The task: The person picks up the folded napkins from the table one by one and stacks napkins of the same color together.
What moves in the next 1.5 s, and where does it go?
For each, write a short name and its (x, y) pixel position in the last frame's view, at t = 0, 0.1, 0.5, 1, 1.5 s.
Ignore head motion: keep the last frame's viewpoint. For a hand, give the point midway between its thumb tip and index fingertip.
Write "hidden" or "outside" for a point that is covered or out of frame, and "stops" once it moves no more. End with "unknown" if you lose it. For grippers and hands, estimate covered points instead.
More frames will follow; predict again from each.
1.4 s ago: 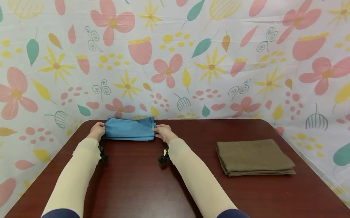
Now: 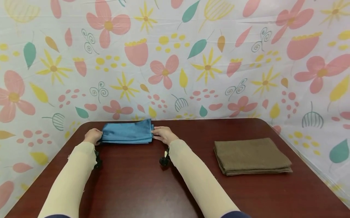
left hand: (107, 134) (106, 135) (105, 134) (103, 127) unknown

